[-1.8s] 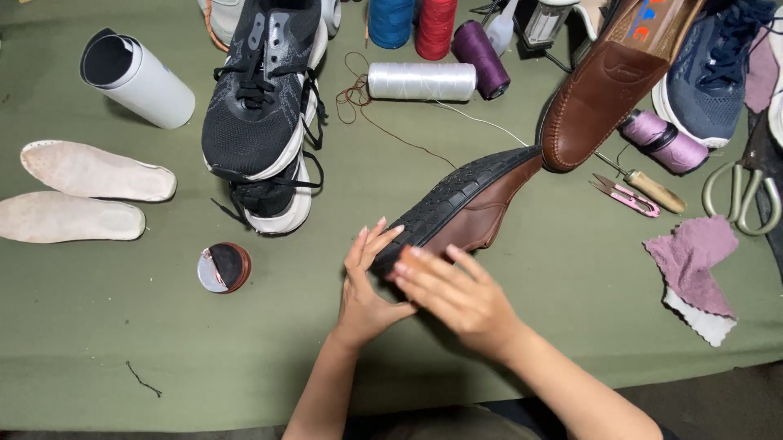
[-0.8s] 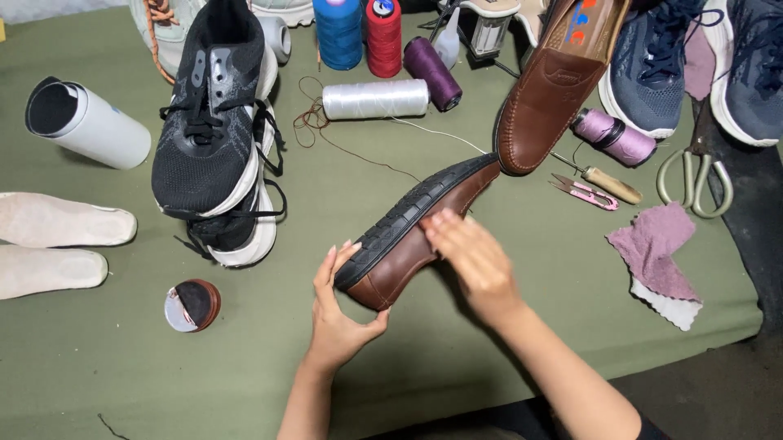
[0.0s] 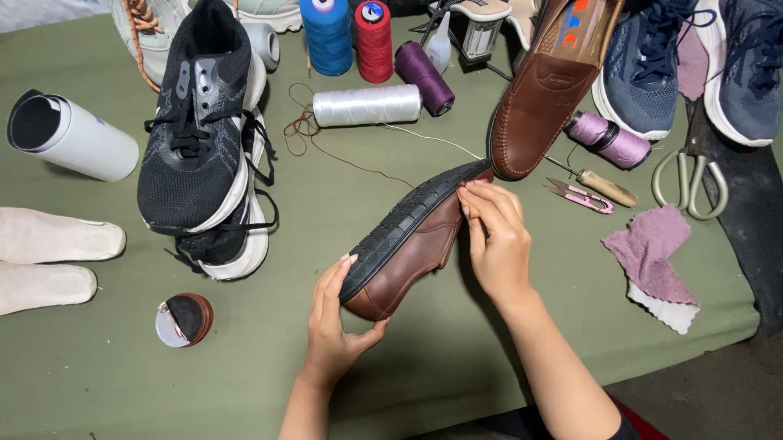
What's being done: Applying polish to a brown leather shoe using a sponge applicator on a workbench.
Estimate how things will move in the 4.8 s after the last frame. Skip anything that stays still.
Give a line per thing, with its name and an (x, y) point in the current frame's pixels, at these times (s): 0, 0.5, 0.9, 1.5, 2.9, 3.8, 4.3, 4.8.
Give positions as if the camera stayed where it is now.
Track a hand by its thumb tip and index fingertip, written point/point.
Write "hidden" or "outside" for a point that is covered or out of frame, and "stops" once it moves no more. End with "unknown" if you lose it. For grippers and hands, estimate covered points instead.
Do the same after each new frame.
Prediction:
orange polish sponge: (471, 196) (475, 197) (480, 190) (468, 193) (450, 211) (478, 180) (411, 256) (409, 279)
right hand: (470, 204)/(459, 191) (474, 199)/(466, 187) (496, 187)/(479, 193) (474, 192)/(461, 195) (448, 222)/(444, 219) (480, 190)/(471, 191) (410, 279)/(397, 272) (408, 292)/(397, 284)

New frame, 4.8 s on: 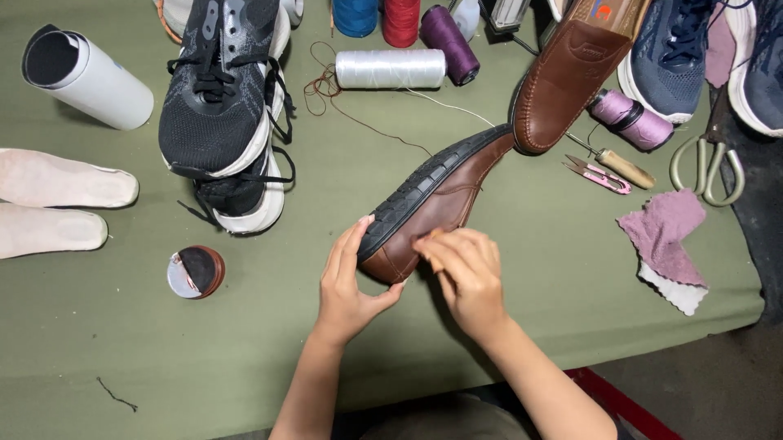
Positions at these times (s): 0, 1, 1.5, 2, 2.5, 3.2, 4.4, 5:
orange polish sponge: (429, 241) (408, 246) (400, 246) (396, 251) (392, 250) (412, 234) (399, 246) (437, 228)
right hand: (427, 254)/(417, 245) (404, 258)/(398, 252) (400, 263)/(394, 261) (394, 265)/(386, 262) (389, 266)/(388, 257) (419, 241)/(404, 245) (399, 260)/(392, 246) (427, 224)/(422, 231)

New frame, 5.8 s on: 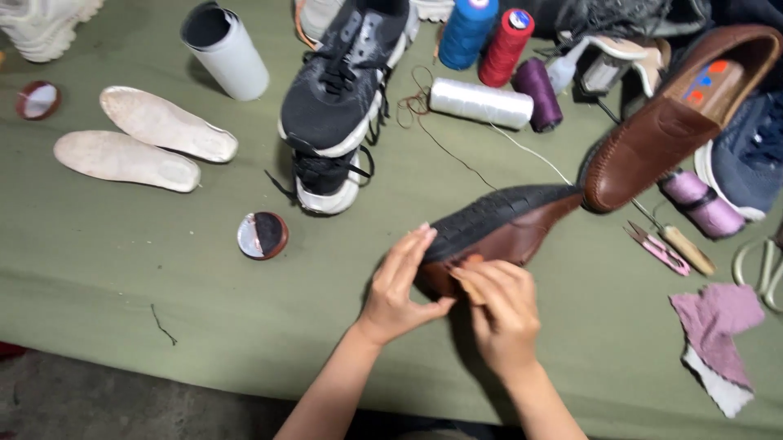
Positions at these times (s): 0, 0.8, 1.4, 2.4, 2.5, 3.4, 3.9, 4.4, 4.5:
orange polish sponge: (467, 273) (464, 258) (437, 267) (471, 243) (475, 257) (557, 204) (543, 218) (574, 244) (563, 247)
left hand: (452, 286)/(429, 235) (447, 280)/(429, 230) (448, 274)/(425, 227) (459, 279)/(421, 223) (465, 280)/(430, 229) (455, 277)/(435, 235) (453, 277)/(440, 239) (453, 284)/(439, 246) (454, 287)/(442, 249)
right hand: (472, 286)/(459, 271) (462, 278)/(451, 262) (437, 287)/(427, 270) (463, 255)/(458, 243) (473, 271)/(466, 255) (558, 220)/(538, 211) (533, 239)/(529, 224) (573, 244)/(570, 233) (562, 246)/(558, 237)

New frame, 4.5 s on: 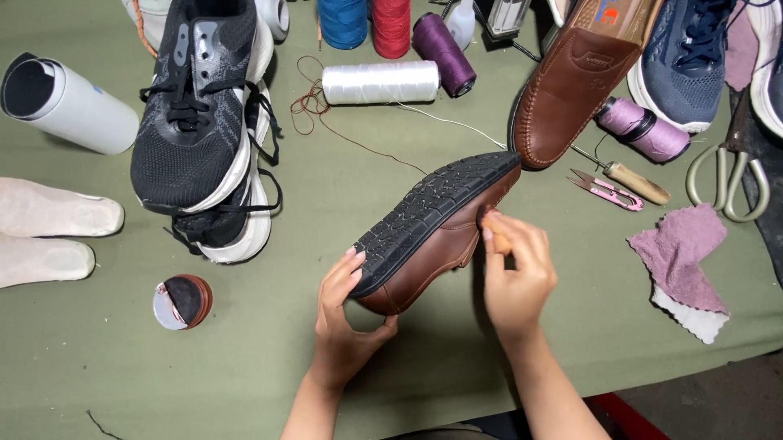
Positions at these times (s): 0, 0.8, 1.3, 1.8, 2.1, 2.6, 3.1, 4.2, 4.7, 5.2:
brown leather loafer: (431, 231) (435, 231) (433, 227) (431, 235) (417, 229) (381, 197) (430, 260) (447, 196) (464, 228) (448, 207)
orange polish sponge: (494, 231) (513, 232) (446, 236) (497, 215) (526, 242) (541, 264) (573, 276) (571, 283) (587, 264) (536, 261)
left hand: (393, 302)/(360, 275) (394, 304)/(368, 282) (394, 300)/(364, 277) (394, 303)/(362, 275) (390, 304)/(336, 255) (331, 262)/(310, 247) (339, 229)/(348, 218) (447, 122)/(423, 63) (446, 336)/(456, 270) (477, 201)/(441, 170)
right hand: (493, 229)/(487, 221) (519, 230)/(512, 219) (447, 256)/(433, 245) (503, 218)/(497, 206) (534, 241)/(521, 248) (564, 270)/(560, 265) (598, 282)/(595, 270) (596, 291)/(589, 276) (593, 280)/(604, 262) (623, 135)/(662, 77)

